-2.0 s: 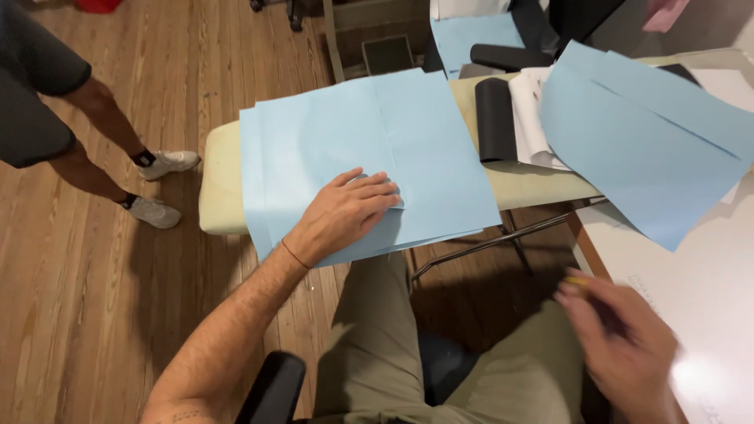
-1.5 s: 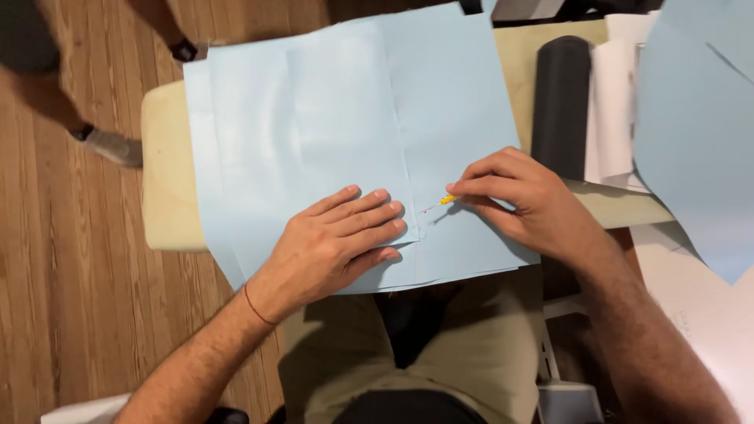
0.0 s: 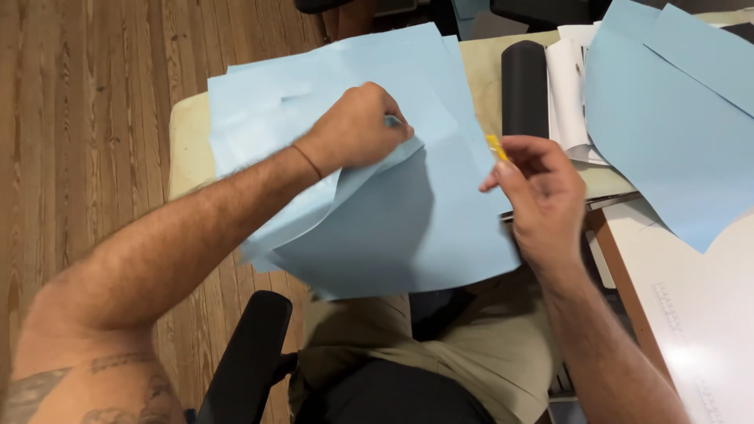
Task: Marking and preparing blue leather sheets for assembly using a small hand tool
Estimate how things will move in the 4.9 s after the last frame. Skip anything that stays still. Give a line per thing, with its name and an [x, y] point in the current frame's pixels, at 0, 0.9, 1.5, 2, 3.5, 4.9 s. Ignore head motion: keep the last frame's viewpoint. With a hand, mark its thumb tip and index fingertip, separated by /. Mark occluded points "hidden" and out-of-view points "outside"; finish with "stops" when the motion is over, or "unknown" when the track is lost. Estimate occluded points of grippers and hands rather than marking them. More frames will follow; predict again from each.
yellow-handled seam ripper: [497, 148] [383, 65] [351, 110] [326, 104] [344, 158] [325, 78]
light blue leather panel with stitched seam: [379, 194] [359, 186] [362, 218] [363, 213] [357, 192] [355, 189]
left hand: [402, 131]/[401, 131] [313, 95]/[321, 90] [284, 157]/[281, 157] [309, 141]/[305, 147] [296, 137]/[289, 149] [299, 143]/[319, 128]
right hand: [500, 165]/[504, 141] [396, 73]/[400, 63] [360, 110]/[363, 101] [328, 113]/[328, 105] [348, 165]/[351, 163] [330, 61]/[327, 71]

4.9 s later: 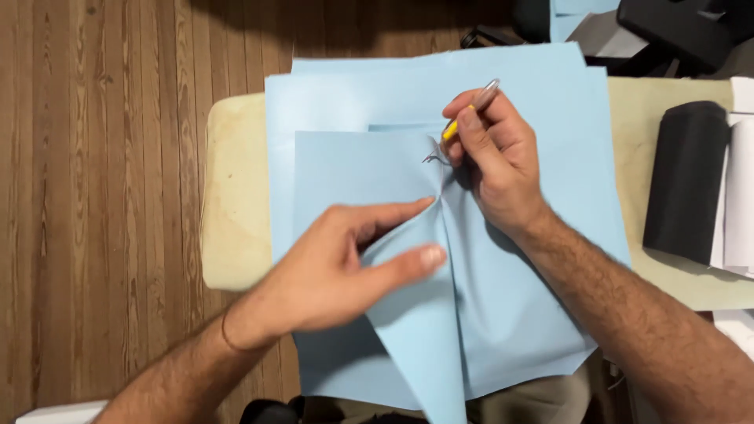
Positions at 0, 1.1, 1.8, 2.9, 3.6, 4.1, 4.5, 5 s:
yellow-handled seam ripper: [452, 128] [462, 127] [474, 201] [465, 224] [458, 227] [454, 226] [452, 226] [460, 232]
light blue leather panel with stitched seam: [445, 265] [433, 266] [433, 243] [429, 247] stops
left hand: [433, 257]/[439, 208] [422, 219]/[431, 211] [422, 218]/[429, 219] [415, 225]/[422, 223] stops
right hand: [470, 111]/[455, 116] [472, 108]/[466, 114] [463, 211]/[464, 193] [451, 228]/[459, 216] [447, 227]/[455, 219] stops

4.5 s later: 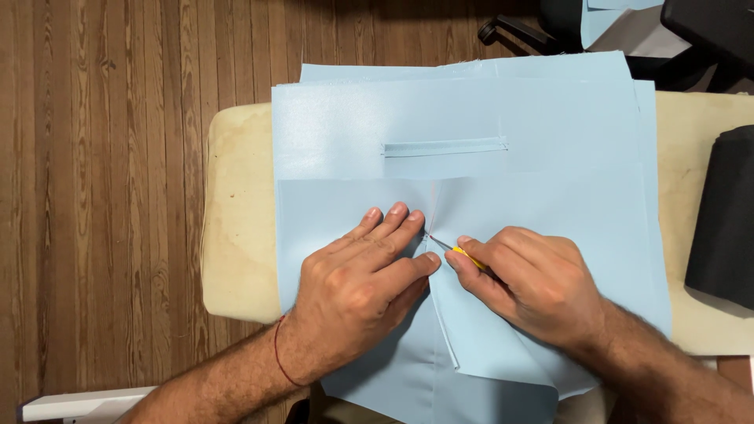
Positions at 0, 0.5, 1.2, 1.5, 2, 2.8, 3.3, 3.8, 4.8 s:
yellow-handled seam ripper: [467, 256] [475, 263] [469, 261] [473, 260] [472, 261] [537, 212] hidden hidden [611, 228]
light blue leather panel with stitched seam: [438, 286] [438, 288] [437, 289] [438, 287] [437, 288] [475, 334] [442, 211] [420, 134] [408, 278]
left hand: [425, 258]/[431, 259] [426, 258]/[430, 259] [425, 258]/[432, 258] [425, 257]/[432, 259] [424, 254]/[431, 258] [459, 266]/[466, 257] unknown
right hand: [455, 255]/[468, 250] [457, 256]/[468, 253] [457, 258]/[470, 256] [454, 254]/[467, 254] [451, 251]/[459, 252] [482, 243]/[468, 223] unknown

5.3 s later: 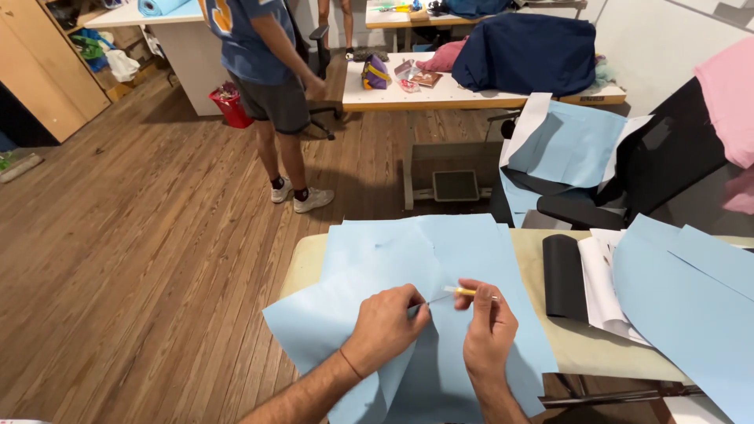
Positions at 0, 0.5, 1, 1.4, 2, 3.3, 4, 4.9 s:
yellow-handled seam ripper: [467, 291] [450, 286] [453, 292] [472, 283] [471, 287] [458, 279] [452, 280] [463, 283]
light blue leather panel with stitched seam: [401, 324] [397, 328] [405, 316] [415, 313] [416, 306] [412, 303] [410, 306] [407, 320]
left hand: [422, 308]/[417, 311] [416, 309]/[417, 313] [421, 305]/[422, 306] [435, 298]/[437, 297] [432, 295]/[434, 298] [432, 295]/[432, 297] [432, 294]/[434, 297] [432, 306]/[435, 305]
right hand: [485, 286]/[459, 285] [467, 269]/[447, 285] [466, 268]/[446, 293] [488, 267]/[469, 275] [484, 274]/[472, 280] [463, 257]/[457, 271] [453, 254]/[448, 274] [469, 257]/[461, 280]

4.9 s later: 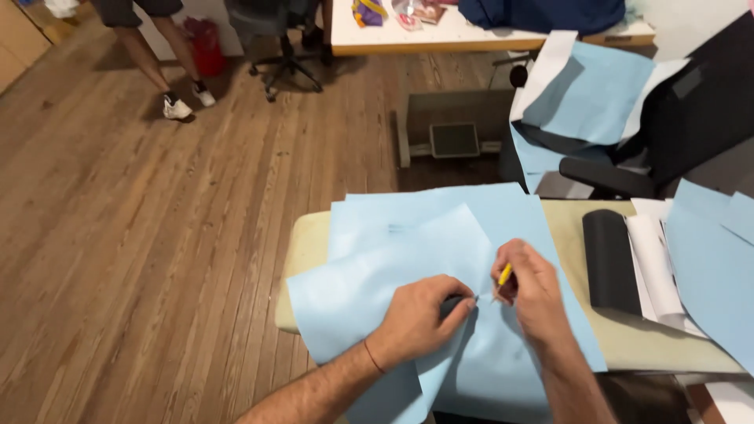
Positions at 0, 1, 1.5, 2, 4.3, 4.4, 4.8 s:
yellow-handled seam ripper: [505, 274] [521, 278] [515, 283] [508, 284] hidden hidden [523, 283]
light blue leather panel with stitched seam: [438, 318] [423, 316] [424, 318] [427, 328] hidden hidden [440, 314]
left hand: [469, 303]/[470, 300] [474, 319]/[462, 323] [475, 326]/[473, 328] [476, 325]/[468, 324] unknown
right hand: [512, 242]/[502, 270] [542, 254]/[518, 273] [531, 259]/[513, 282] [510, 279]/[507, 275] [477, 261]/[475, 239] [496, 263]/[490, 249] [540, 268]/[540, 248]

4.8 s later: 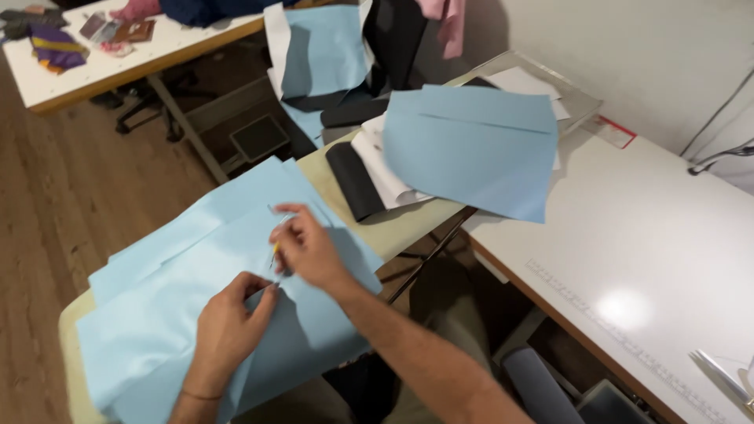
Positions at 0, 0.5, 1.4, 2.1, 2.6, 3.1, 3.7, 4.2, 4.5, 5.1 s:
light blue leather panel with stitched seam: [224, 318] [225, 327] [220, 324] [216, 309] [213, 313] [214, 315] [212, 312] stops
left hand: [272, 291]/[268, 294] [265, 292]/[263, 293] [250, 295]/[255, 294] [249, 291]/[252, 294] [245, 290]/[249, 294] [245, 291]/[250, 293] [256, 284]/[256, 289] stops
right hand: [278, 230]/[276, 213] [374, 179]/[355, 180] [277, 221]/[279, 239] [272, 226]/[279, 245] [262, 228]/[274, 244] [261, 227]/[273, 242] [285, 239]/[284, 248] [266, 234]/[275, 251] [258, 234]/[271, 251] [257, 239]/[269, 254]

